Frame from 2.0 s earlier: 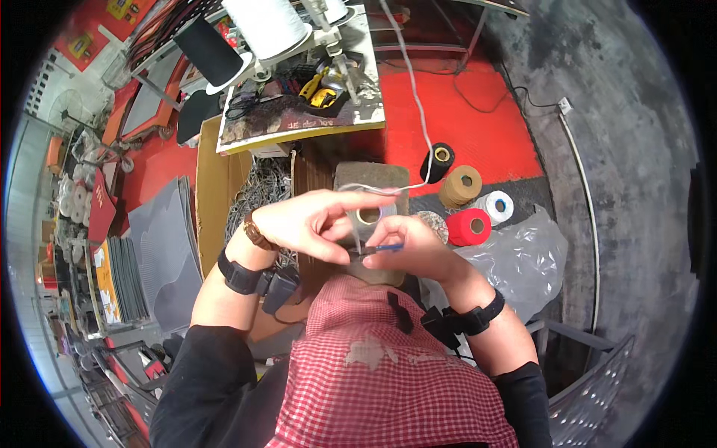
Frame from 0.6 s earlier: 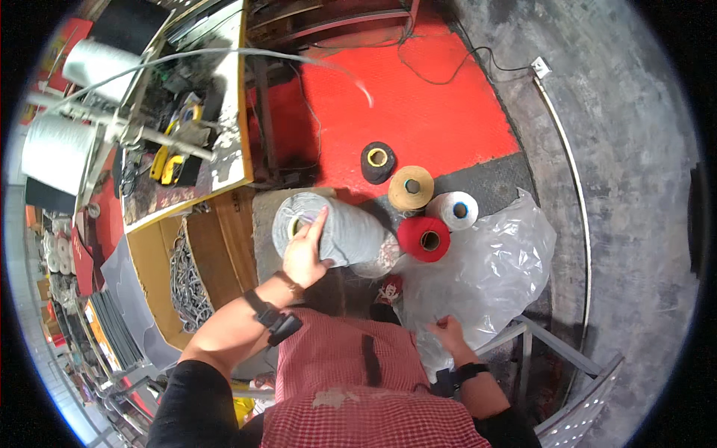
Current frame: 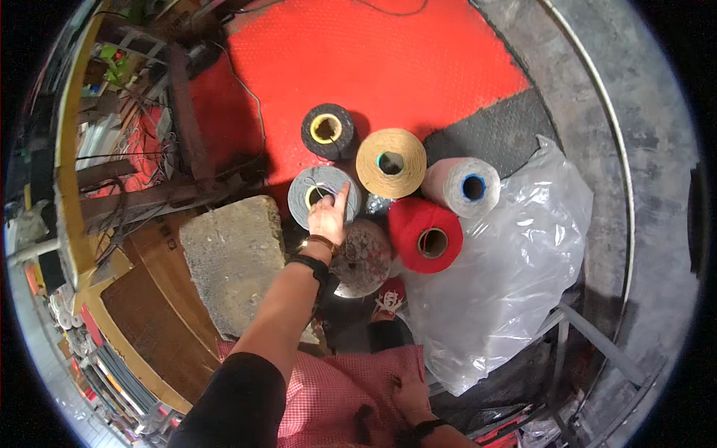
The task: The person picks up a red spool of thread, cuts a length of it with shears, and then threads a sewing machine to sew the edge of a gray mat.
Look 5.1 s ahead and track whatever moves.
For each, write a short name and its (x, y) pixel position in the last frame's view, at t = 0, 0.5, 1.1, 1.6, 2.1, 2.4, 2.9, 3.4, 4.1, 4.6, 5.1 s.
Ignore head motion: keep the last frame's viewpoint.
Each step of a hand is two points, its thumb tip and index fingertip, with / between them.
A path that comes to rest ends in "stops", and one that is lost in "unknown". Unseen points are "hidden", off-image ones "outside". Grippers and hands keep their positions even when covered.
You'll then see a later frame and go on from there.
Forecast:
red thread spool: (426, 235) (431, 234) (410, 286) (213, 372) (214, 361) (207, 366) stops
small blue-handled shears: (397, 383) (393, 380) (391, 379) (391, 371) (400, 370) (374, 383) hidden hidden hidden hidden hidden
left hand: (338, 225)/(344, 183) (411, 276)/(392, 226) (378, 299)/(370, 255) (197, 394)/(174, 364) (208, 356)/(183, 324) (161, 320)/(165, 322) unknown
right hand: (393, 386)/(400, 379) (388, 381)/(398, 378) (389, 384)/(397, 376) (389, 371)/(395, 363) (388, 368)/(387, 372) (357, 378)/(357, 377) unknown

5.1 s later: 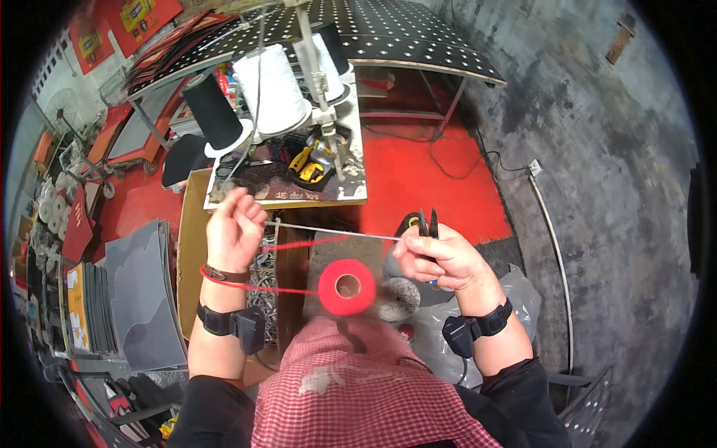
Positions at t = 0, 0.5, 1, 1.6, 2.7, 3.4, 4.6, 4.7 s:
small blue-handled shears: (428, 227) (366, 250) (354, 250) (308, 89) (356, 173) (285, 197) (286, 288) (294, 296)
gray yarn strand: (330, 231) (386, 192) (342, 182) (267, 248) (327, 104) (376, 158) (244, 222) (255, 224)
left hand: (236, 188)/(241, 190) (315, 270)/(312, 273) (316, 277)/(316, 269) (260, 301)/(258, 300) (276, 211)/(273, 197) (252, 230)/(243, 229) (212, 266)/(209, 265) (206, 267)/(207, 269)
right hand: (414, 236)/(403, 251) (340, 267)/(337, 281) (321, 270)/(329, 279) (304, 89)/(307, 86) (311, 189)/(314, 186) (260, 207)/(238, 198) (248, 301)/(247, 291) (256, 299)/(258, 293)

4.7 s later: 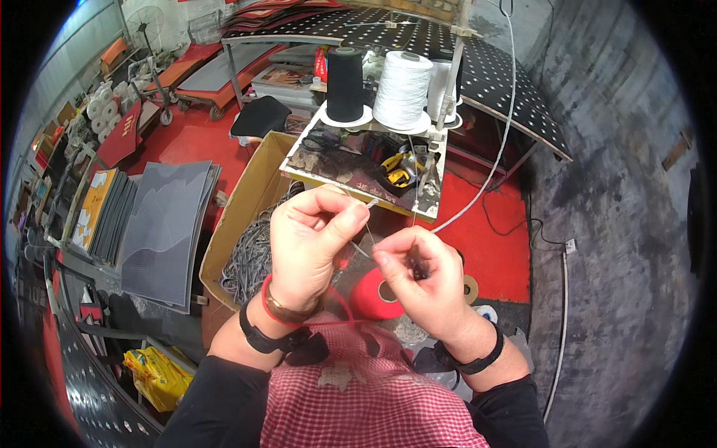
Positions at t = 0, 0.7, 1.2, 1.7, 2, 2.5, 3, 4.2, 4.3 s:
small blue-handled shears: (418, 267) (406, 261) (496, 228) (419, 252) (385, 301) (445, 245) (413, 303) (459, 247) (465, 245)
gray yarn strand: (482, 188) (513, 202) (480, 162) (506, 207) (486, 194) (497, 181) (508, 192) (473, 181) (470, 178)
left hand: (358, 211)/(354, 214) (349, 225)/(347, 224) (342, 212)/(338, 213) (360, 202)/(358, 205) (367, 207)/(365, 212) (381, 243)/(376, 237) (371, 224)/(375, 218) (334, 237)/(336, 230) (327, 234)/(331, 230)
right hand: (379, 260)/(381, 255) (359, 262)/(366, 237) (457, 197)/(473, 181) (377, 244)/(383, 234) (388, 273)/(377, 244) (411, 247)/(402, 231) (390, 259)/(388, 236) (399, 242)/(401, 236) (407, 237)/(408, 233)

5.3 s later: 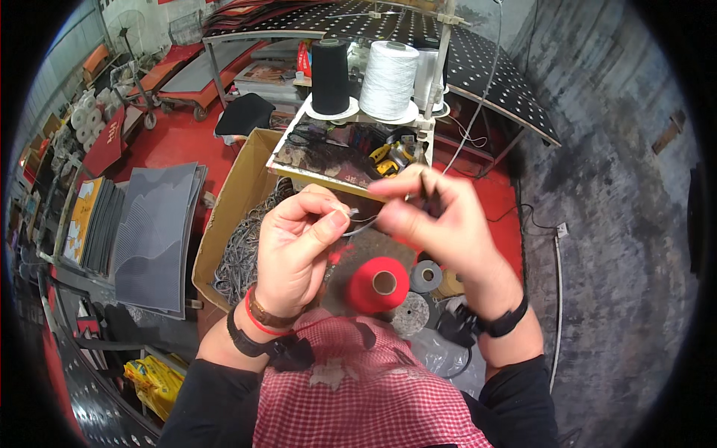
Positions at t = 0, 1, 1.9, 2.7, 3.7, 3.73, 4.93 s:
small blue-handled shears: (428, 196) (539, 207) (438, 256) (459, 263) (474, 249) (473, 249) (455, 290)
gray yarn strand: (462, 146) (457, 220) (480, 200) (455, 207) (447, 190) (447, 191) (454, 204)
left hand: (337, 217)/(335, 212) (413, 283)/(429, 245) (378, 267)/(374, 300) (391, 286)/(375, 303) (414, 279)/(416, 265) (416, 279)/(418, 264) (403, 311)/(400, 304)
right hand: (385, 207)/(384, 189) (492, 197)/(488, 196) (409, 291)/(406, 286) (429, 297)/(423, 295) (442, 270)/(439, 266) (441, 270)/(438, 265) (423, 291)/(417, 278)

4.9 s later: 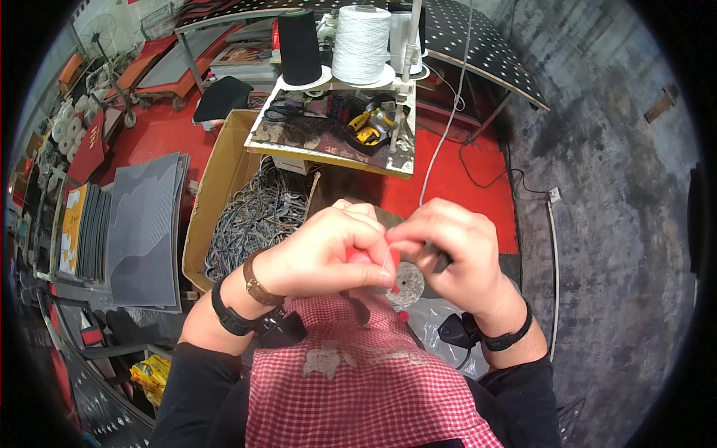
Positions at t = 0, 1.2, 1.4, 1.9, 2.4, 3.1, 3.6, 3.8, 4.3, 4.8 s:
small blue-handled shears: (440, 258) (437, 233) (454, 218) (451, 232) (519, 269) (482, 224) (378, 26) (373, 16) (356, 25) hidden
gray yarn strand: (432, 162) (508, 164) (485, 157) (453, 150) (502, 172) outside stops
left hand: (386, 283)/(381, 276) (376, 208)/(375, 200) (380, 227)/(377, 222) (342, 201)/(347, 200) (328, 219)/(322, 223) (375, 239)/(395, 213) (391, 107)/(395, 103) (390, 110)/(399, 105) (369, 110)/(371, 105) (397, 118)/(390, 95)
right hand: (405, 260)/(396, 246) (393, 219)/(407, 216) (394, 221)/(401, 217) (400, 225)/(400, 215) (457, 254)/(465, 250) (473, 239)/(467, 202) (387, 26)/(382, 22) (378, 29)/(381, 9) (368, 38)/(358, 5) (366, 17)/outside

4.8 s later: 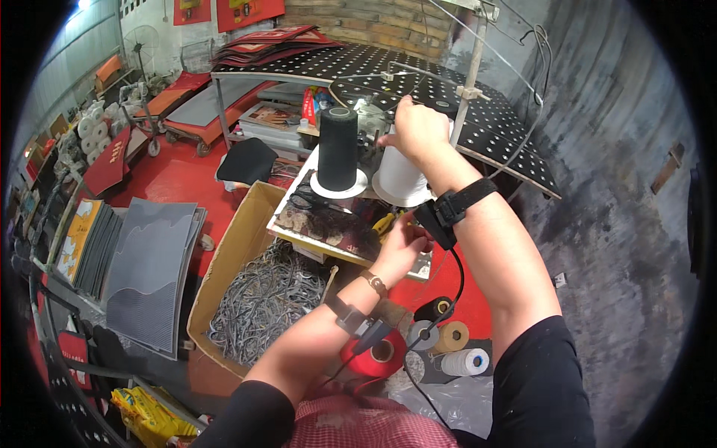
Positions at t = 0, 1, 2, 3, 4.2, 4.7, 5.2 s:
left hand: (424, 238)/(420, 212) (192, 400)/(193, 400) (135, 285)/(137, 285) (172, 188)/(174, 191) (136, 178)/(135, 184) (161, 176)/(162, 184) (174, 129)/(179, 133)
right hand: (409, 128)/(412, 103) (339, 388)/(348, 368) (256, 357)/(264, 359) (241, 258)/(248, 267) (186, 126)/(186, 129) (87, 154)/(84, 156) (70, 188)/(66, 189)

